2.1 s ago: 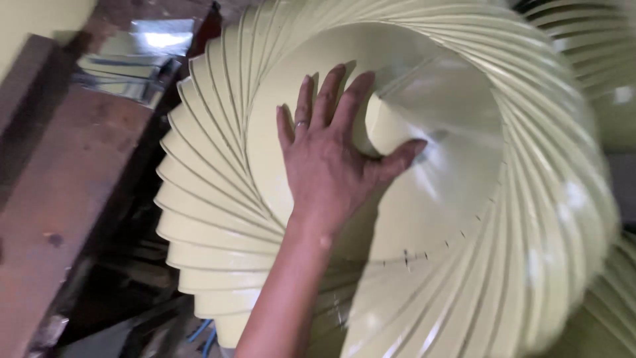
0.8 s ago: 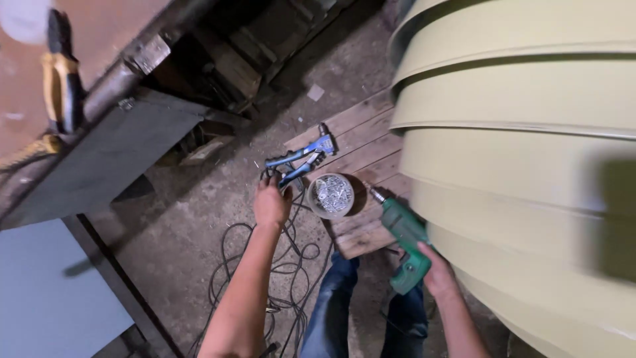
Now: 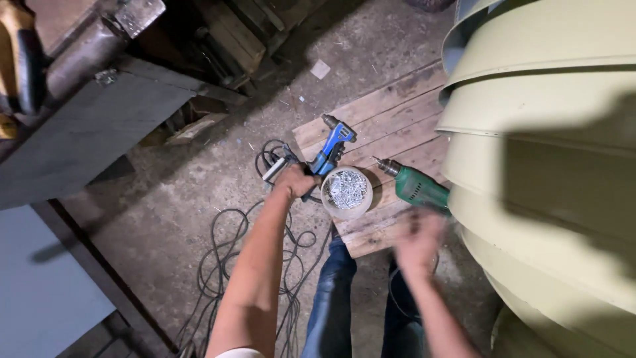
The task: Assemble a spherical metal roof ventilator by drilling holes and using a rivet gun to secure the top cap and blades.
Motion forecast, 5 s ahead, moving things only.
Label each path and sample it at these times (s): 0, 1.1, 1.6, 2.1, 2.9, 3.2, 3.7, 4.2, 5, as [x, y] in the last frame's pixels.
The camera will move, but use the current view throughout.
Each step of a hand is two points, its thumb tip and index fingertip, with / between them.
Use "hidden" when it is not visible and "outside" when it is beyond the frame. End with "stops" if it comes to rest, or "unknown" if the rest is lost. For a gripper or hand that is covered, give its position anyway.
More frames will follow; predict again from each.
blue hand rivet gun: [329, 150] [286, 239] outside outside outside outside outside outside outside
small silver rivet: hidden hidden [631, 323] outside outside outside outside outside outside
left hand: [319, 178]/[307, 169] [290, 238]/[271, 242] [419, 304]/[392, 293] [515, 344]/[486, 314] [501, 343]/[482, 316] outside/[492, 342] outside outside outside
right hand: [402, 219]/[414, 212] [383, 186]/[382, 185] [626, 334]/[620, 311] outside outside outside outside/[584, 325] outside outside

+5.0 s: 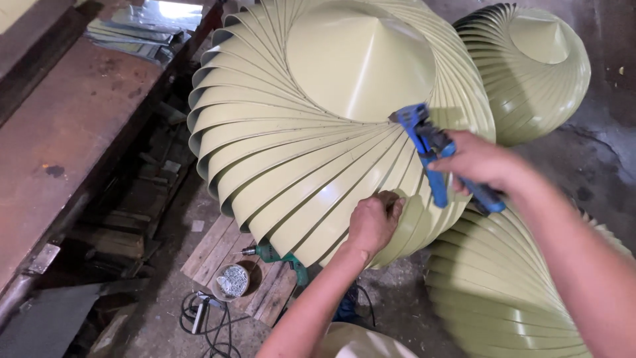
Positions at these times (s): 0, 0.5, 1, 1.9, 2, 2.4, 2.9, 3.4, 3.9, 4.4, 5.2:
blue hand rivet gun: [435, 152] [431, 144] [434, 149] [424, 143] [423, 143] [432, 139] [423, 141] [415, 150] [427, 154] [438, 144] [454, 319]
large pale yellow spherical ventilator: [342, 121] [342, 121] [336, 126] [339, 118] [339, 119] [335, 118] [336, 116] [340, 121] [351, 121] [346, 117] [379, 127]
left hand: [402, 200]/[397, 201] [381, 162]/[377, 154] [349, 96]/[320, 67] [350, 91]/[320, 64] [351, 91]/[320, 64] [351, 93]/[320, 66] [352, 93]/[319, 66] [354, 96]/[322, 68] [356, 98]/[324, 69] [356, 98]/[322, 71] [397, 145]/[376, 140]
right hand: [433, 165]/[435, 156] [433, 160]/[432, 154] [426, 166]/[437, 165] [413, 151]/[413, 159] [411, 148]/[415, 157] [431, 155]/[441, 161] [421, 155]/[408, 160] [406, 160]/[408, 166] [421, 171]/[434, 175] [422, 155]/[424, 158] [470, 335]/[461, 326]

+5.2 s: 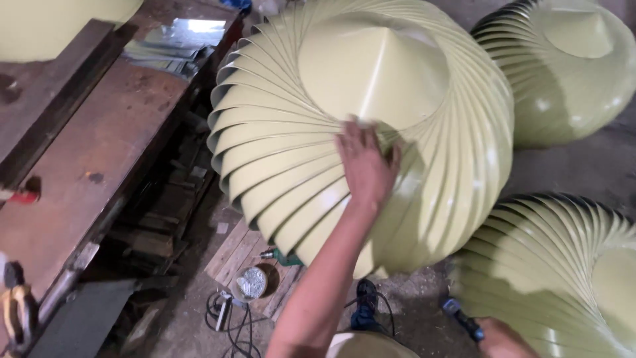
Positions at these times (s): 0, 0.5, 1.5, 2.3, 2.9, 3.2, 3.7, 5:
blue hand rivet gun: [465, 320] [348, 285] [368, 293] [346, 288] [353, 311] [356, 307] [369, 285] [309, 325]
small silver rivet: hidden hidden hidden [308, 264] [319, 271] [318, 280] [319, 273] [277, 265]
left hand: [395, 144]/[374, 140] [284, 290]/[283, 292] [266, 258]/[267, 263] [300, 275]/[297, 272] [308, 283]/[303, 279] [308, 286]/[301, 283] [311, 277]/[307, 272] [283, 273]/[276, 242]
right hand: [481, 337]/[473, 328] [363, 299]/[364, 284] [366, 307]/[373, 302] [367, 290]/[340, 260] [361, 312]/[356, 303] [366, 310]/[361, 301] [360, 302]/[362, 282] [289, 332]/[293, 292]

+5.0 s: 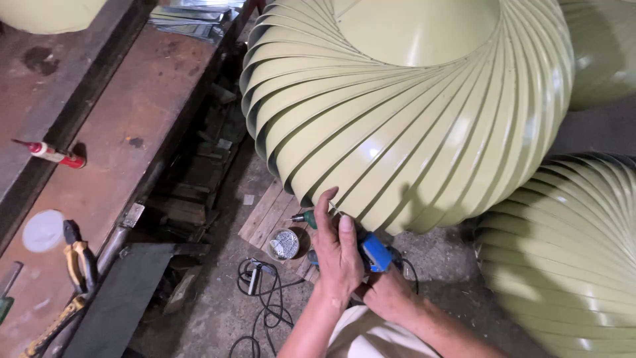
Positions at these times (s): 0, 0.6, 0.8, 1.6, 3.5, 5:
green electric drill: [310, 218] [310, 218] [310, 218] [343, 232] hidden [559, 5]
blue hand rivet gun: [372, 257] [346, 261] [352, 253] [270, 239] [237, 217] [237, 217]
large pale yellow spherical ventilator: [407, 89] [407, 89] [407, 89] [407, 89] [394, 54] [374, 48]
left hand: [343, 214]/[333, 188] [300, 201]/[318, 208] [299, 218]/[315, 222] [296, 237]/[284, 205] [399, 61]/[339, 26] [394, 63]/[340, 21]
right hand: [343, 277]/[345, 241] [380, 247]/[366, 262] [362, 271]/[361, 268] [372, 255]/[381, 240] unknown

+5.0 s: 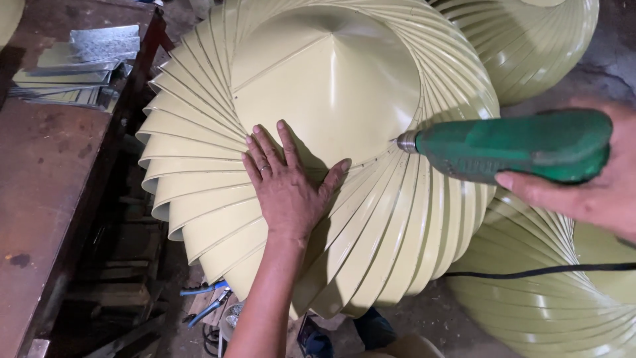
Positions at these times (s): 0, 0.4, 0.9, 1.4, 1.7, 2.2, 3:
green electric drill: [517, 149] [495, 119] [489, 106] [486, 100] stops
right hand: [507, 187]/[511, 146] [496, 158]/[515, 111] [490, 138]/[508, 100] [492, 131]/[509, 97] [486, 126]/[506, 92] [489, 129]/[510, 79] [493, 135]/[509, 105]

